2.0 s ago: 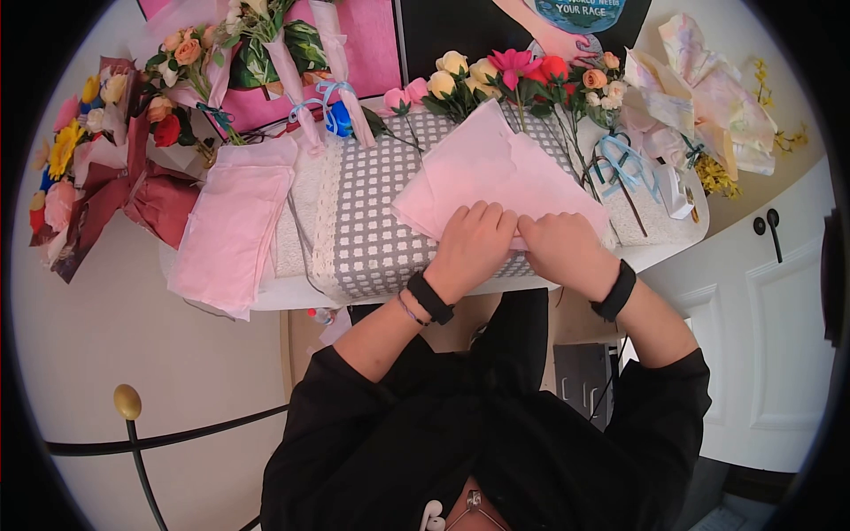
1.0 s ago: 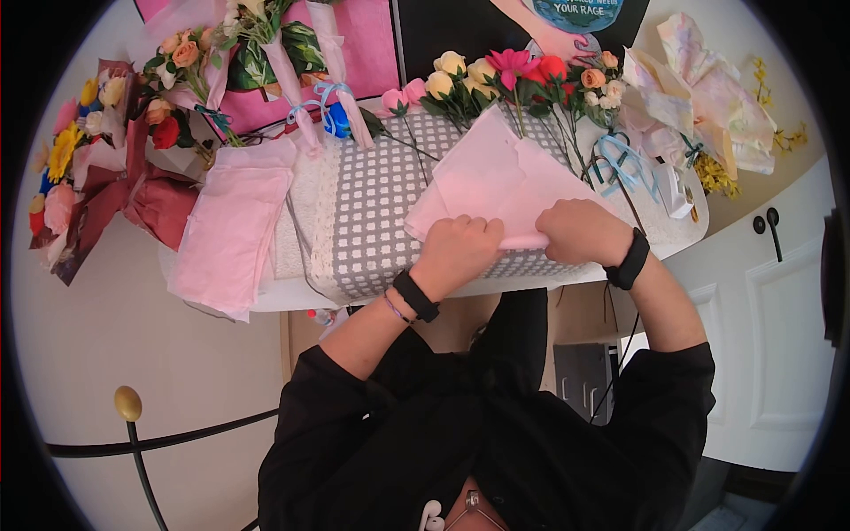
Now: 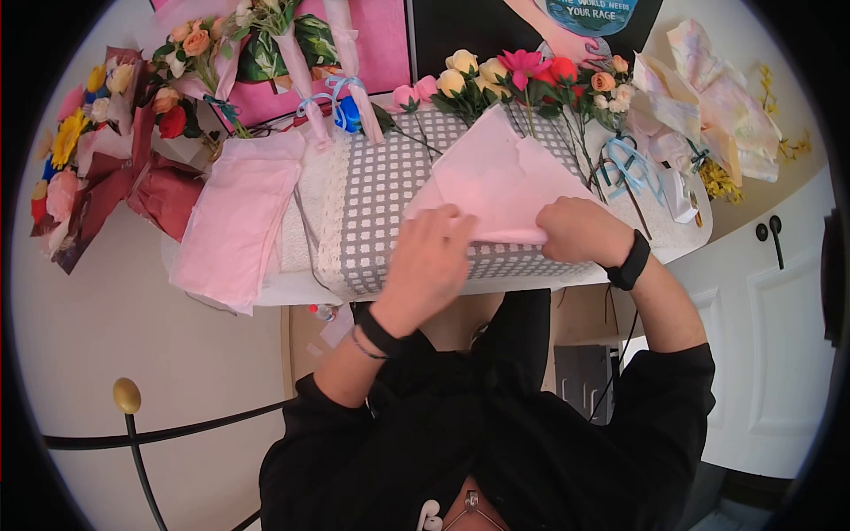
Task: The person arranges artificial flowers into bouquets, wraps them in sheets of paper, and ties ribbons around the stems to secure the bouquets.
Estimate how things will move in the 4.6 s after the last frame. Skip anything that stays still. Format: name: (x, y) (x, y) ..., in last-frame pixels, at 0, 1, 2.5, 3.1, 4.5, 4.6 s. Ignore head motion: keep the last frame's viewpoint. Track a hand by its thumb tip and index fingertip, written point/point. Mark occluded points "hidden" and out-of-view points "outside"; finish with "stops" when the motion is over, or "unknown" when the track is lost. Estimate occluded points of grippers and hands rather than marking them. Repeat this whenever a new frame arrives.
pink wrapping paper sheet: (502, 186) (503, 180) (524, 181) (540, 186) (573, 214) (564, 210)
left hand: (451, 244)/(465, 221) (509, 240)/(503, 228) (499, 242)/(484, 229) (485, 248)/(475, 232) (497, 238)/(490, 216) (495, 248)/(489, 225)
right hand: (554, 243)/(557, 234) (531, 231)/(534, 223) (512, 237)/(511, 232) (504, 235)/(506, 228) (515, 238)/(517, 232) (509, 235)/(511, 229)

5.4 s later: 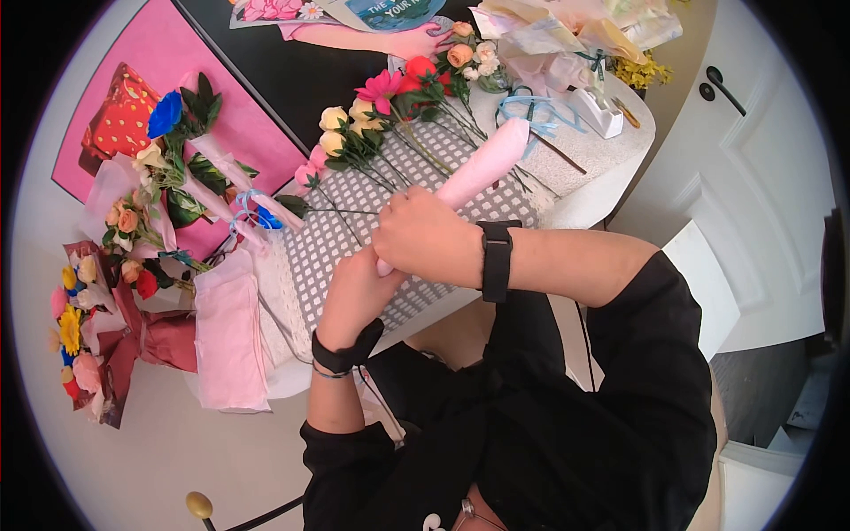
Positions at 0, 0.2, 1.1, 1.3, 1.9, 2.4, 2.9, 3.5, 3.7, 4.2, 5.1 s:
pink wrapping paper sheet: (454, 192) (465, 195) (453, 182) (395, 264) (391, 266) (402, 263) (401, 247) (392, 254) (389, 253) (402, 269) (394, 266)
left hand: (403, 269)/(384, 256) (405, 262)/(385, 246) (406, 272)/(384, 264) (405, 266)/(387, 250) (412, 276)/(395, 263) (405, 260)/(387, 248) (403, 256)/(385, 242) (406, 266)/(395, 248) (409, 262)/(396, 250) (420, 275)/(422, 270) (416, 264)/(405, 256)
right hand: (403, 249)/(403, 241) (413, 255)/(412, 248) (413, 247)/(408, 238) (420, 261)/(415, 251) (414, 251)/(410, 242) (429, 256)/(426, 248) (433, 238)/(426, 230) (421, 233)/(421, 231) (412, 238)/(414, 233) (416, 248)/(411, 238) (415, 246)/(419, 241)

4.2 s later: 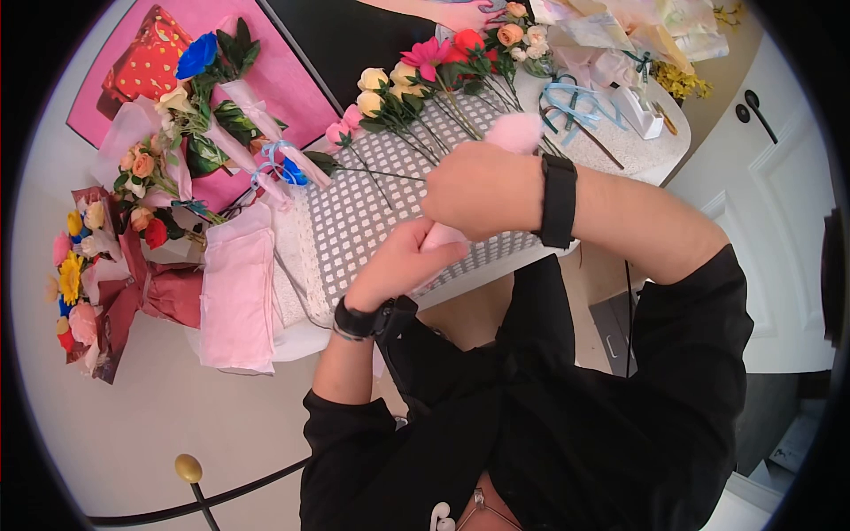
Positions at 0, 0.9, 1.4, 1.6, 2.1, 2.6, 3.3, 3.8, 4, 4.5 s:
pink wrapping paper sheet: (441, 235) (432, 231) (487, 165) (500, 172) (381, 289) (422, 350) (340, 332) (304, 303) (301, 304) (340, 264)
blue artificial rose: (325, 163) (325, 163) (325, 163) (325, 163) (325, 163) (325, 163) (325, 163) (325, 163) (321, 161) (348, 53)
left hand: (461, 243)/(461, 239) (456, 231)/(444, 223) (454, 233)/(440, 231) (443, 248)/(435, 241) (410, 308)/(413, 306) (422, 325)/(412, 304) (386, 318)/(385, 308) (350, 301)/(338, 287) (348, 309)/(338, 296) (379, 280)/(379, 299)
right hand: (459, 214)/(455, 203) (457, 213)/(462, 208) (447, 225)/(447, 217) (450, 236)/(449, 228) (403, 339)/(385, 300) (383, 363)/(363, 353) (351, 368)/(339, 338) (348, 168)/(349, 166) (345, 164)/(347, 161) (369, 103)/(378, 107)

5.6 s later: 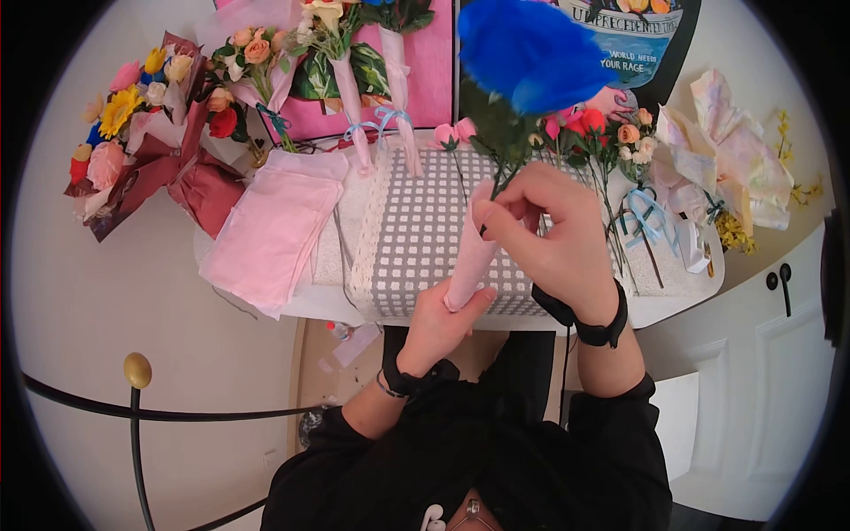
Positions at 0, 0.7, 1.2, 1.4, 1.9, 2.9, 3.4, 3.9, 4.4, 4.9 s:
pink wrapping paper sheet: (470, 263) (480, 268) (467, 267) (460, 267) (459, 271) (385, 266) (405, 265) (410, 270) (437, 265) (441, 269)
blue artificial rose: (511, 130) (512, 161) (471, 143) (466, 162) (468, 163) (365, 166) (394, 162) (405, 170) (447, 167) (459, 173)
cream yellow artificial rose: (519, 151) (519, 151) (519, 151) (519, 151) (519, 151) (519, 151) (517, 138) (532, 125) (565, 60) (481, 36)
left hand: (490, 292)/(482, 303) (494, 298)/(485, 309) (491, 298)/(481, 312) (486, 291)/(477, 308) (484, 297)/(473, 317) (421, 284)/(411, 307) (438, 285)/(426, 306) (442, 290)/(431, 310) (463, 290)/(451, 311) (466, 294)/(458, 310)
right hand: (491, 208)/(505, 209) (486, 168)/(520, 91) (467, 160)/(473, 96) (477, 141)/(485, 84) (474, 163)/(463, 121) (457, 172)/(462, 167) (523, 153)/(529, 153) (529, 141)/(534, 144) (571, 21)/(561, 36) (463, 48)/(467, 62)

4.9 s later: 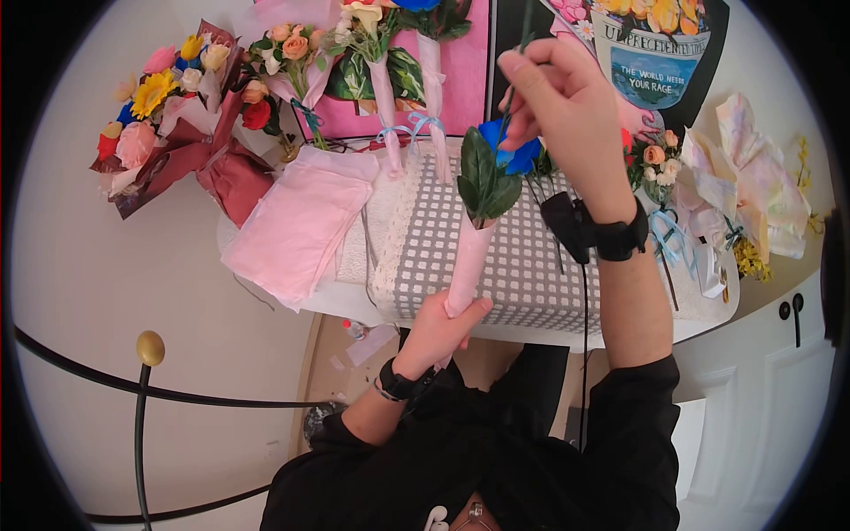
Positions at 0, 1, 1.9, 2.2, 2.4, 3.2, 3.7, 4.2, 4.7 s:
pink wrapping paper sheet: (465, 276) (469, 278) (464, 274) (476, 278) (479, 279) (487, 286) (475, 287) (477, 281) (485, 282)
blue artificial rose: (490, 183) (493, 187) (485, 180) (506, 190) (513, 196) (536, 212) (520, 204) (514, 178) (534, 154)
cream yellow artificial rose: (521, 53) (511, 60) (487, 78) (521, 73) (521, 72) (568, 87) (553, 113) (518, 91) (544, 79)
left hand: (488, 302)/(478, 318) (493, 302)/(480, 319) (490, 296)/(477, 315) (496, 303)/(484, 318) (496, 305)/(488, 316) (499, 312)/(490, 319) (491, 308)/(484, 317) (494, 303)/(484, 312) (492, 301)/(484, 300)
right hand: (504, 63)/(506, 77) (498, 90)/(502, 111) (536, 110)/(544, 86) (548, 63)/(534, 38) (520, 42)/outside (551, 9)/outside (574, 103)/(591, 28) (524, 178)/(522, 106) (561, 124)/(552, 5)

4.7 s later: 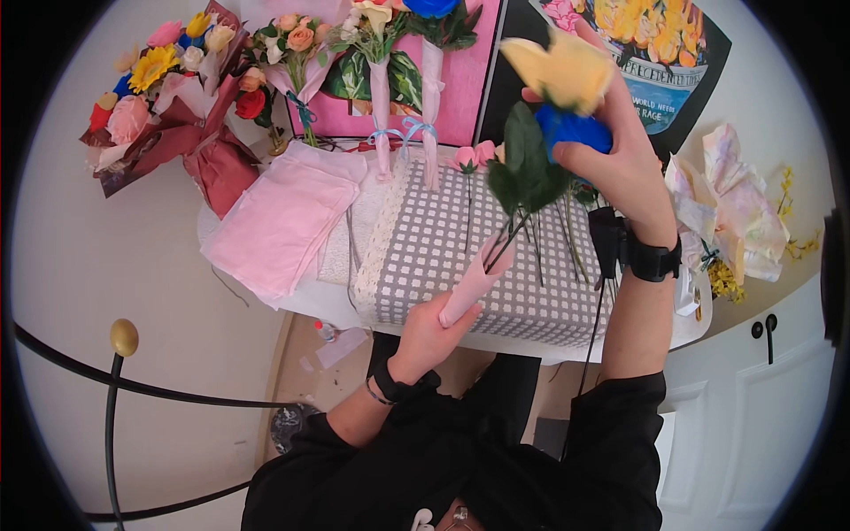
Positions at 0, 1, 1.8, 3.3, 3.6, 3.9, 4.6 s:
pink wrapping paper sheet: (470, 289) (466, 294) (468, 297) (480, 302) (484, 308) (486, 305) (492, 298)
blue artificial rose: (537, 170) (548, 172) (540, 226) (647, 184) (628, 194) (589, 215) (612, 227)
cream yellow artificial rose: (555, 101) (561, 123) (601, 142) (653, 129) (621, 140) (596, 167) (631, 198)
left hand: (476, 309)/(467, 307) (477, 318)/(470, 312) (480, 317)/(476, 306) (484, 332)/(474, 317) (489, 338)/(478, 320) (492, 333)/(474, 313) (480, 284)/(489, 283)
right hand: (565, 144)/(572, 33) (584, 124)/(575, 61) (548, 250)/(507, 195) (639, 151)/(601, 150) (614, 156)/(571, 166) (585, 185)/(529, 207) (625, 202)/(597, 200)

